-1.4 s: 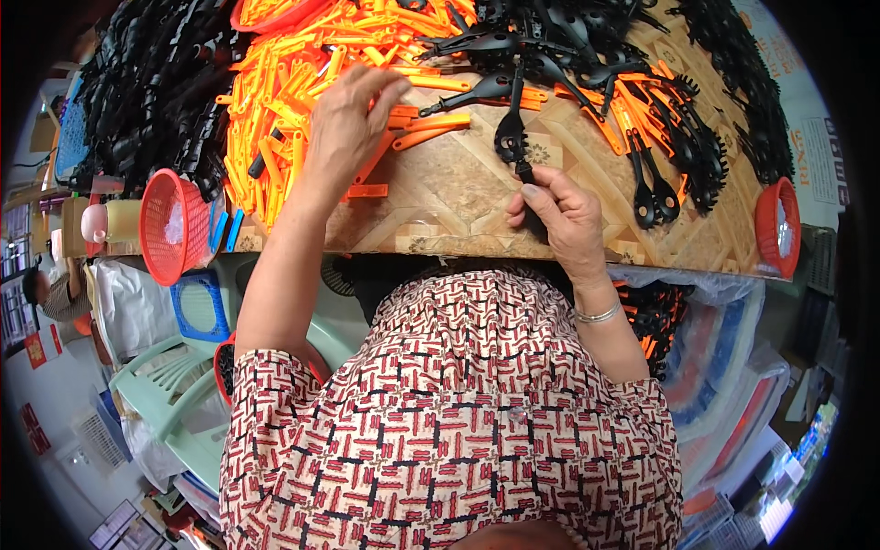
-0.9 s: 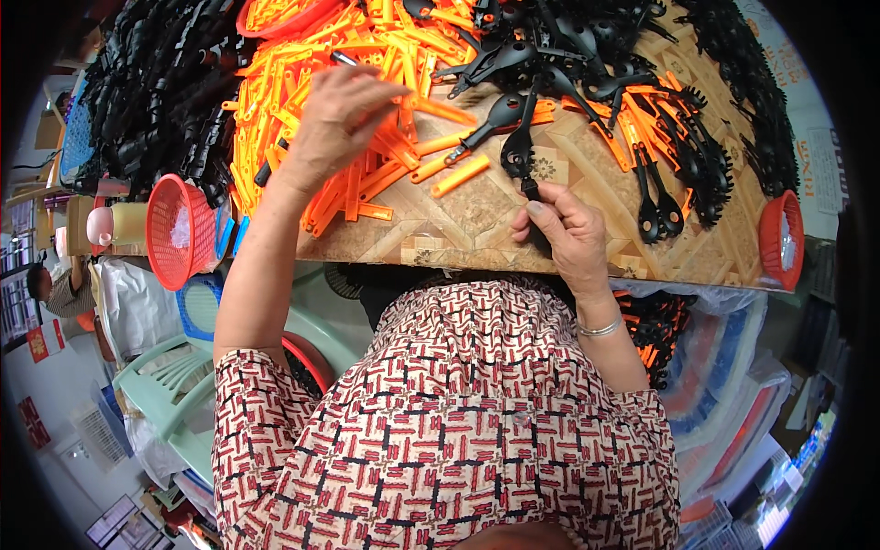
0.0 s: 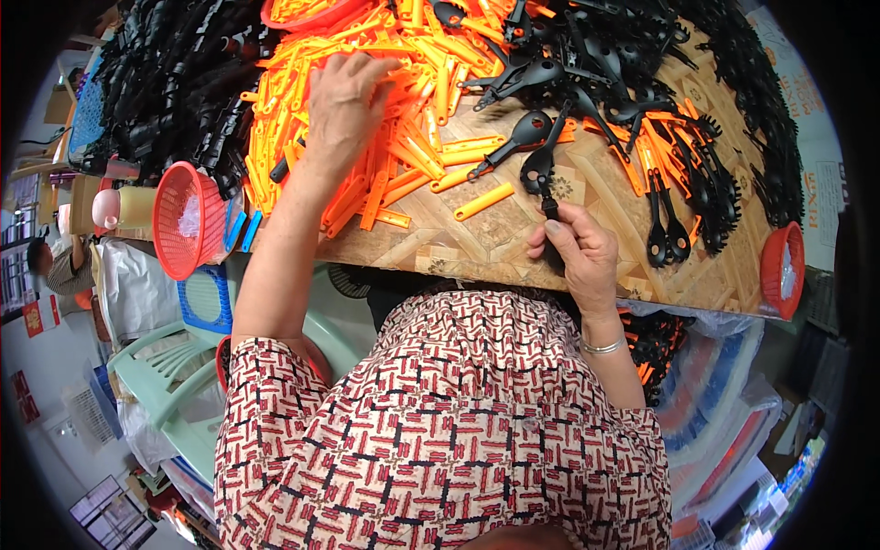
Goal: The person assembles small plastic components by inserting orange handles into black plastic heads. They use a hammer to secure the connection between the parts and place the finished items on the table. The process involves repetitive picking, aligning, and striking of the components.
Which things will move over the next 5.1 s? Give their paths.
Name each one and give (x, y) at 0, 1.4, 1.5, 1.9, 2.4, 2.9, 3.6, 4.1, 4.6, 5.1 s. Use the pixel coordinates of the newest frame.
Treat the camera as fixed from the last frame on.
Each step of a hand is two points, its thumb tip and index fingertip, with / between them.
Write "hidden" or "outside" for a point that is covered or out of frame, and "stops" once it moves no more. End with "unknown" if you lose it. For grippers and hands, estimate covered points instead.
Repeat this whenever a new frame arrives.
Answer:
black pasta server head: (553, 239) (553, 240) (553, 242) (553, 247) (557, 255) (553, 265) hidden hidden hidden hidden
orange plastic handle: hidden (504, 174) (508, 184) (514, 192) (520, 196) (523, 214) (532, 226) (543, 236) (558, 202) (554, 205)
left hand: (401, 90)/(403, 64) (494, 169)/(497, 174) (499, 178)/(502, 173) (512, 198)/(521, 182) (520, 205)/(529, 188) (514, 212)/(527, 202) (508, 231)/(507, 211) (523, 247)/(524, 232) (380, 63)/(363, 57) (352, 14)/(351, 5)
right hand: (548, 223)/(539, 205) (544, 214)/(530, 204) (543, 214)/(529, 204) (539, 219)/(524, 205) (540, 223)/(525, 208) (536, 236)/(519, 222) (533, 241)/(530, 227) (545, 247)/(550, 239) (575, 225)/(586, 223) (571, 227)/(584, 214)

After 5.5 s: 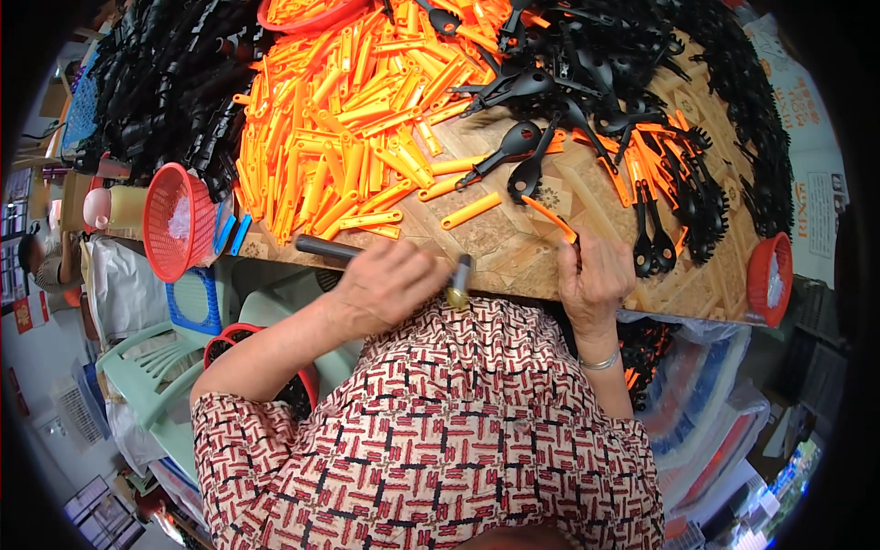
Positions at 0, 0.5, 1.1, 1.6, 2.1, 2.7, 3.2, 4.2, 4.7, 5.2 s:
black pasta server head: hidden hidden hidden hidden hidden hidden (592, 252) hidden hidden (620, 249)
orange plastic handle: (550, 219) (553, 219) (546, 213) (541, 218) (554, 83) (608, 54) (608, 177) (580, 197) (591, 163) (624, 168)
small hammer with black grip: (385, 264) (357, 181) (369, 179) stops
orange plastic handle: hidden hidden hidden hidden hidden hidden hidden (535, 117) (505, 118) (503, 125)
left hand: (424, 285)/(443, 265) (404, 170)/(414, 136) (462, 13)/outside outside (504, 47)/(496, 10) (519, 140)/(540, 100) (537, 181)/(567, 149) (539, 121)/(533, 116) (500, 116)/(516, 122) (447, 116)/(446, 87)
right hand: (563, 237)/(578, 225) (565, 237)/(581, 228) (561, 235)/(577, 226) (561, 239)/(575, 228) (562, 117)/(569, 137) (610, 80)/(605, 79) (599, 213)/(579, 216) (584, 232)/(597, 219) (595, 202)/(610, 182) (618, 220)/(624, 196)

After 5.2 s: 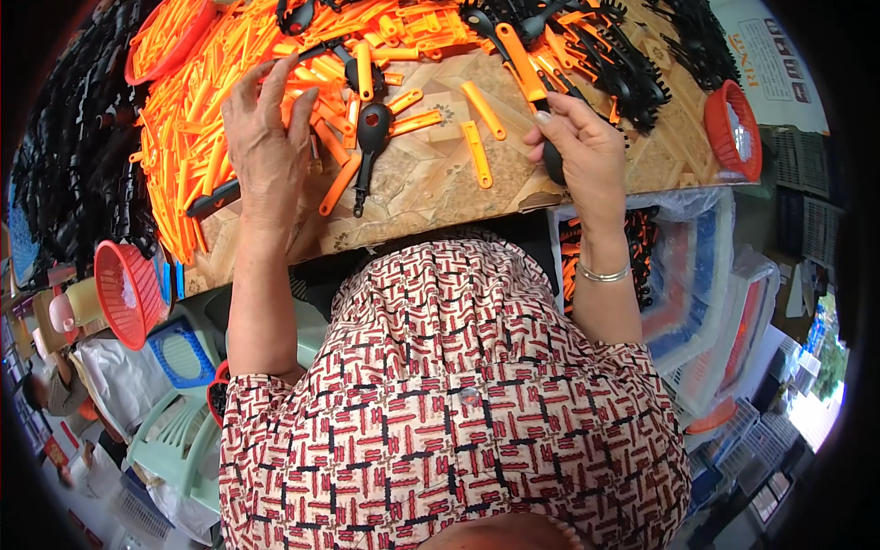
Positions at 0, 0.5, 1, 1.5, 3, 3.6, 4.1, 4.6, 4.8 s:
black pasta server head: (551, 148) (557, 131) (576, 141) (498, 240) (520, 211) (496, 244) (477, 269) (535, 268) (562, 254)
orange plastic handle: (521, 62) (511, 92) (545, 81) (469, 154) (494, 134) (456, 205) (425, 313) (534, 195) (576, 209)
black pasta server head: (371, 140) (368, 133) (319, 86) (465, 242) (490, 205) (478, 248) (446, 255) (505, 260) (541, 248)
orange plastic handle: hidden hidden hidden hidden (433, 162) (425, 202) (413, 246) (449, 206) (505, 179)
orange plastic handle: (415, 122) (413, 126) (419, 144) stops
left hand: (308, 89)/(295, 62) (366, 161)/(343, 156) (319, 108)/(342, 112) (434, 237)/(463, 208) (416, 174)/(428, 144) (411, 193)/(421, 181) (404, 251)/(398, 243) (387, 216)/(406, 186) (269, 172)/(269, 149)
right hand: (535, 117)/(534, 91) (552, 135)/(554, 104) (549, 134)/(558, 123) (469, 229)/(447, 228) (473, 193)/(470, 209) (448, 234)/(449, 241) (475, 267)/(471, 255) (502, 263)/(498, 261) (534, 239)/(527, 240)

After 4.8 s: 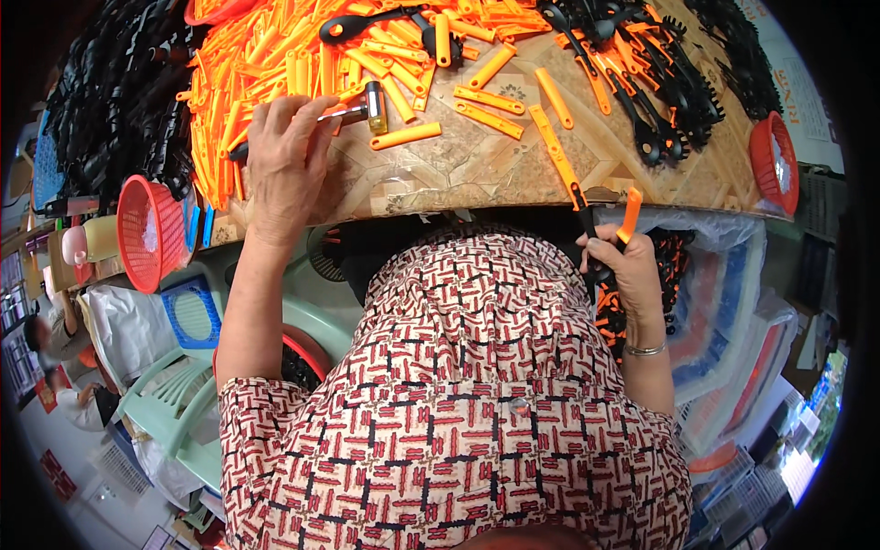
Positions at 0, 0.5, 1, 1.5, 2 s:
black pasta server head: (612, 258) (587, 275) (577, 252) (571, 255) (561, 260)
orange plastic handle: (631, 214) (583, 233) (565, 201) (562, 200) (558, 195)
black pasta server head: (594, 247) (567, 262) (555, 245) (550, 251) (538, 247)
orange plastic handle: (565, 175) (530, 190) (523, 192) (517, 194) (504, 205)
orange plastic handle: (488, 120) (500, 123) (521, 185) (515, 184) (504, 180)
left hand: (328, 123)/(333, 98) (484, 120)/(497, 108) (518, 196)/(535, 179) (507, 206)/(530, 185) (504, 208)/(517, 198)
right hand: (587, 239)/(578, 239) (556, 251)/(548, 243) (544, 232)/(537, 233) (537, 235)/(537, 239) (529, 240)/(528, 242)

